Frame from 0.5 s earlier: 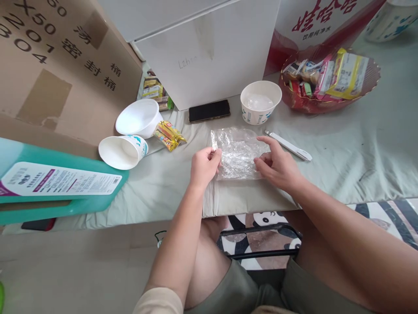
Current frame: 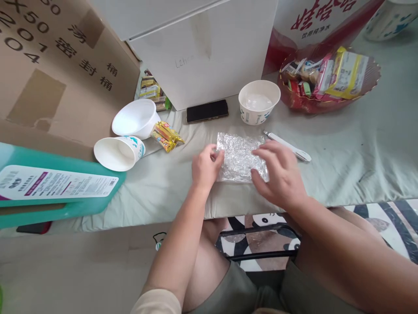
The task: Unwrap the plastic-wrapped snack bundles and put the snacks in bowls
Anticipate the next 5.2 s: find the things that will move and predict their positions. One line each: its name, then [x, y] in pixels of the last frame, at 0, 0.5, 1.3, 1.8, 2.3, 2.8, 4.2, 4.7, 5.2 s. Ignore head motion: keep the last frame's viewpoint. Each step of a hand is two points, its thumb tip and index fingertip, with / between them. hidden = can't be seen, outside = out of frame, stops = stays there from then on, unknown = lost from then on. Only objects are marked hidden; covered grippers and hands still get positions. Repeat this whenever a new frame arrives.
clear plastic wrap: [239, 157] [243, 150] [241, 154] [237, 161] [236, 169] [239, 161] [277, 107] hidden hidden
left hand: [220, 151]/[217, 150] [242, 174]/[240, 167] [228, 155]/[224, 160] [220, 163]/[224, 150] [210, 152]/[214, 146] [241, 157]/[235, 162] [219, 148]/[217, 145] [199, 144]/[204, 146] [210, 152]/[208, 154]
right hand: [251, 170]/[248, 153] [247, 170]/[242, 170] [257, 156]/[256, 151] [254, 161]/[246, 152] [251, 165]/[245, 165] [245, 163]/[245, 163] [274, 118]/[283, 117] unknown

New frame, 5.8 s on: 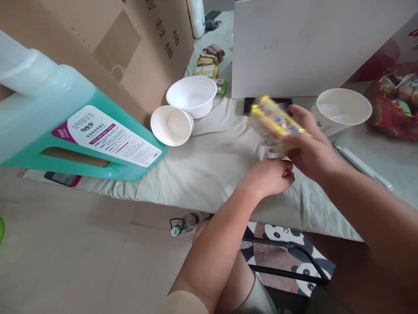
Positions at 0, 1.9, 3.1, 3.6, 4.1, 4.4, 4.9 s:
bundle of yellow snack bars: [277, 125] hidden [301, 141] [296, 136] [284, 134] [278, 131] [304, 138]
clear plastic wrap: hidden hidden [312, 140] [306, 135] [291, 132] [285, 129] [315, 139]
white utility knife: [363, 167] [356, 165] [324, 164] [322, 168] [316, 172] [318, 170] [341, 163]
right hand: [282, 138]/[281, 111] [370, 151]/[340, 169] [329, 162]/[328, 183] [325, 166]/[330, 188] [320, 171]/[330, 192] [324, 171]/[337, 189] [344, 164]/[335, 162]

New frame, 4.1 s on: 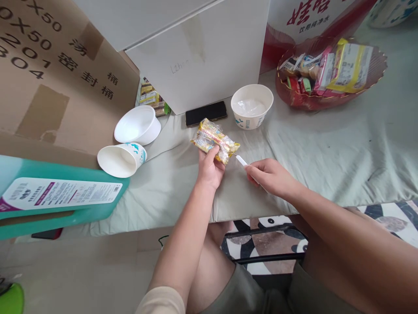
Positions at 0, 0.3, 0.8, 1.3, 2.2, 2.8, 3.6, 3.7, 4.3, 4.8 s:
bundle of yellow snack bars: [215, 141] [209, 140] [226, 142] [231, 154] [238, 160] [248, 157] [243, 167] [244, 170] [250, 188] [242, 184]
clear plastic wrap: [215, 140] [209, 140] [228, 144] [233, 155] [226, 155] [235, 158] [238, 169] [239, 173] [239, 199] [237, 196]
white utility knife: [248, 167] [251, 164] [277, 149] [280, 145] [285, 149] [288, 152] stops
left hand: [220, 145]/[211, 137] [214, 144]/[205, 139] [230, 149]/[217, 142] [220, 154]/[213, 146] [204, 146]/[204, 150] [194, 151]/[193, 147] [212, 162]/[215, 159] [209, 167]/[214, 165] [227, 199]/[233, 190] [216, 161]/[213, 162]
right hand: [244, 168]/[256, 183] [249, 166]/[262, 179] [273, 152]/[270, 150] [278, 147]/[273, 138] [266, 159]/[260, 161] [293, 146]/[283, 141] [281, 162]/[277, 165] [285, 166]/[279, 170] [275, 193]/[257, 187] [256, 179]/[251, 180]

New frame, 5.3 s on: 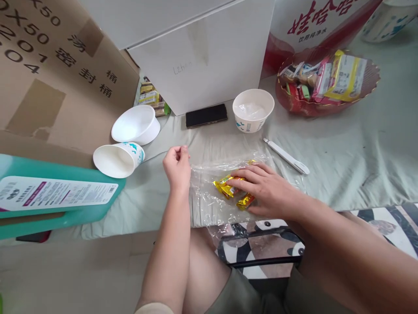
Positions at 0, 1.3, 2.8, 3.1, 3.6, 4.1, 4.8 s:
bundle of yellow snack bars: [235, 189] [251, 161] [331, 45] [300, 81] stops
clear plastic wrap: [229, 192] [235, 176] [247, 178] [245, 178] [232, 179] [224, 175] [233, 173]
paper bowl with teal print: [118, 160] [118, 160] [118, 160] [118, 160] [124, 172] [136, 171] [151, 163]
left hand: [185, 146]/[188, 152] [216, 154]/[218, 154] [208, 161]/[207, 159] [209, 160]/[209, 159] [196, 157]/[195, 161] [180, 156]/[177, 161] [192, 155]/[189, 161]
right hand: [249, 200]/[227, 184] [245, 173]/[246, 150] [327, 34]/outside [297, 127]/[296, 117] [254, 165]/[250, 153] [269, 152]/[264, 154] [277, 144]/[277, 137]

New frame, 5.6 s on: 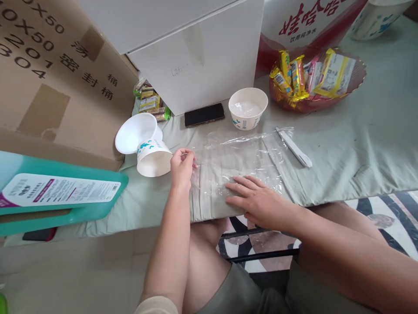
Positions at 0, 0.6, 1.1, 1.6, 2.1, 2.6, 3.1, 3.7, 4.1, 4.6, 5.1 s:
clear plastic wrap: [236, 166] [240, 165] [236, 156] [244, 155] [249, 150] [238, 147] [241, 157] [234, 164] [239, 159] [240, 162] [251, 170]
left hand: [194, 153]/[190, 153] [234, 196]/[235, 174] [224, 170]/[229, 171] [234, 197]/[237, 167] [228, 180]/[235, 161] [199, 147]/[203, 154] [200, 152]/[202, 160] [205, 161]/[200, 156] [242, 186]/[244, 175] [213, 152]/[216, 147] [231, 162]/[229, 155]
right hand: [245, 213]/[228, 205] [260, 159]/[263, 160] [248, 200]/[234, 187] [275, 146]/[277, 142] [282, 137]/[289, 134] [266, 146]/[269, 142] [282, 138]/[286, 137] [263, 160]/[261, 149] [247, 174]/[241, 174] [285, 146]/[266, 130] [252, 159]/[254, 146]

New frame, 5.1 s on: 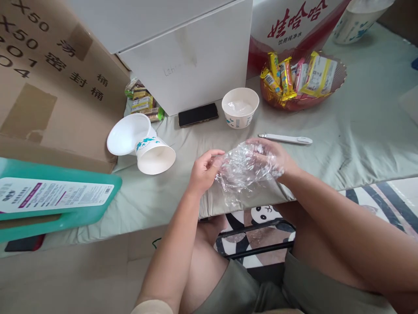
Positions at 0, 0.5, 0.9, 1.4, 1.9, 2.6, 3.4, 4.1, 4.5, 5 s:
clear plastic wrap: [245, 167] [239, 174] [233, 163] [231, 159] [233, 157] [231, 156] [235, 159] [229, 108] stops
left hand: [226, 160]/[224, 153] [212, 155]/[212, 155] [217, 159]/[210, 149] [222, 157]/[216, 157] [214, 156]/[211, 153] [217, 156]/[210, 147] [233, 157]/[232, 155] [214, 149]/[212, 154] [212, 149]/[211, 154] [208, 150]/[207, 154]
right hand: [246, 156]/[247, 144] [253, 147]/[254, 141] [248, 154]/[253, 134] [248, 149]/[250, 140] [250, 151]/[250, 145] [242, 157]/[248, 154] [239, 163]/[244, 159] [233, 109]/[242, 111] [226, 109]/[237, 107] [201, 124]/[197, 121]

